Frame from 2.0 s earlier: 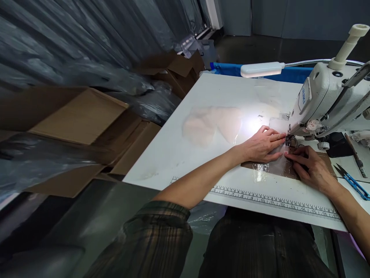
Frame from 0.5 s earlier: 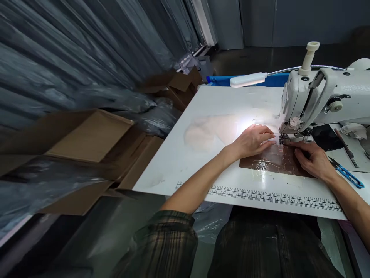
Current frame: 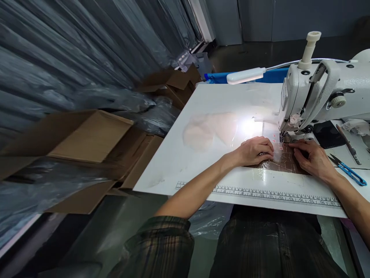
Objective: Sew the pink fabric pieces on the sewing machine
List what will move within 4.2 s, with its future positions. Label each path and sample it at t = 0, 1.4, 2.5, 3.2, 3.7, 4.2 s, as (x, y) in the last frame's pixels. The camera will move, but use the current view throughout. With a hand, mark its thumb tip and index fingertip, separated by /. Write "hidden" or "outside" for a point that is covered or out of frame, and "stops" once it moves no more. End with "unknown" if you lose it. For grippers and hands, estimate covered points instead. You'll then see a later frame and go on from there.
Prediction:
sheer pink fabric piece: (274, 147) (274, 150) (274, 144) (273, 138) (272, 135) (271, 130)
left hand: (274, 156)/(272, 158) (274, 157)/(275, 160) (272, 165)/(272, 162) (273, 160)/(277, 151) (274, 157)/(277, 145) (276, 156)/(278, 139)
right hand: (294, 149)/(286, 146) (289, 153)/(280, 147) (288, 155)/(277, 151) (287, 152)/(279, 146) (287, 151)/(279, 145) (295, 135)/(294, 145)

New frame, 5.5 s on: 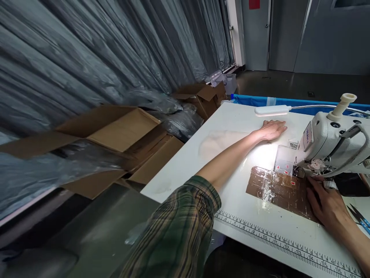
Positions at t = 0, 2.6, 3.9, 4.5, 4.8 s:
sheer pink fabric piece: hidden (299, 205) (297, 188) (300, 232) (296, 201)
left hand: (285, 127)/(285, 128) (287, 192)/(282, 192) (278, 159)/(270, 164) (291, 209)/(275, 200) (281, 182)/(274, 180)
right hand: (309, 188)/(303, 179) (303, 215)/(294, 204) unknown

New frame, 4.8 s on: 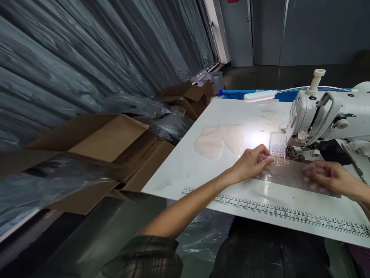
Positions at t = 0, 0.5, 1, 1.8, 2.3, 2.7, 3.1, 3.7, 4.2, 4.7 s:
sheer pink fabric piece: (289, 174) (289, 168) (276, 166) (278, 169) (277, 169) (277, 169) (281, 170) stops
left hand: (275, 160)/(268, 159) (280, 177)/(278, 167) (275, 165)/(271, 150) (272, 164)/(269, 152) (273, 164)/(269, 152) (276, 157)/(272, 154) (283, 171)/(283, 166) (282, 162)/(287, 154) stops
right hand: (304, 175)/(303, 176) (298, 164)/(312, 168) (282, 159)/(279, 159) (293, 169)/(283, 166) (296, 176)/(283, 173) (295, 177)/(283, 175) (295, 177)/(284, 175) (292, 171)/(282, 165) stops

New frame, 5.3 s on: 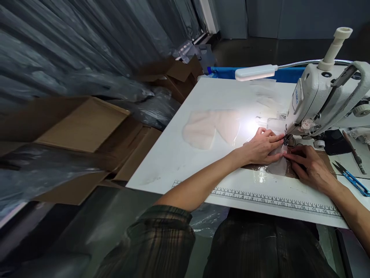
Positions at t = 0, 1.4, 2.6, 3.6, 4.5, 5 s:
sheer pink fabric piece: (277, 160) (278, 157) (280, 149) (279, 151) (279, 147) (278, 142)
left hand: (283, 154)/(285, 144) (280, 160)/(281, 152) (277, 158)/(278, 160) (279, 160)/(278, 162) (277, 166)/(278, 163) (276, 162)/(280, 156)
right hand: (293, 161)/(282, 155) (291, 161)/(281, 154) (300, 153)/(291, 149) (293, 158)/(285, 148) (291, 159)/(282, 153) (290, 157)/(282, 148)

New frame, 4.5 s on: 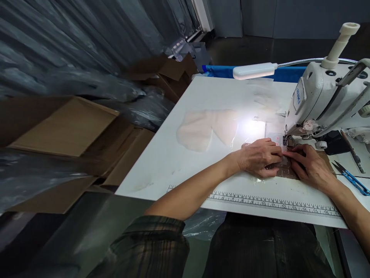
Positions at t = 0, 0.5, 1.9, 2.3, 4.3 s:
sheer pink fabric piece: (279, 148) (278, 143) (275, 131) (273, 128) (267, 128)
left hand: (277, 168)/(277, 164) (276, 164)/(279, 157) (280, 156)/(281, 142) (281, 154)/(278, 134) (258, 124)/(265, 109)
right hand: (291, 160)/(281, 153) (290, 158)/(282, 149) (298, 148)/(293, 146) (299, 152)/(293, 147) unknown

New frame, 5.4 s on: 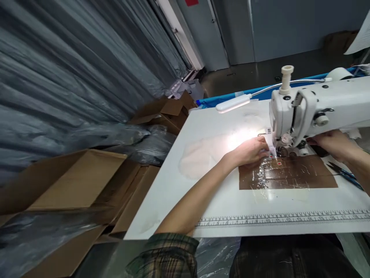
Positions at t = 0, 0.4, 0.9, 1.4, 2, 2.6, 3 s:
sheer pink fabric piece: (270, 146) (272, 160) (271, 177) (269, 183) (273, 182) (272, 182) (274, 189)
blue thread snips: (346, 174) (352, 179) (291, 167) (273, 157) (273, 174) (269, 176) hidden
left hand: (268, 153)/(268, 153) (266, 168)/(265, 173) (270, 175)/(267, 179) (294, 230)/(293, 205) (274, 184)/(268, 165) (275, 188)/(270, 165) (279, 197)/(269, 167)
right hand: (305, 129)/(303, 131) (346, 177)/(339, 172) (290, 165)/(299, 179) (270, 154)/(280, 165) (267, 170)/(288, 181) (262, 172)/(284, 181) (286, 170)/(305, 178)

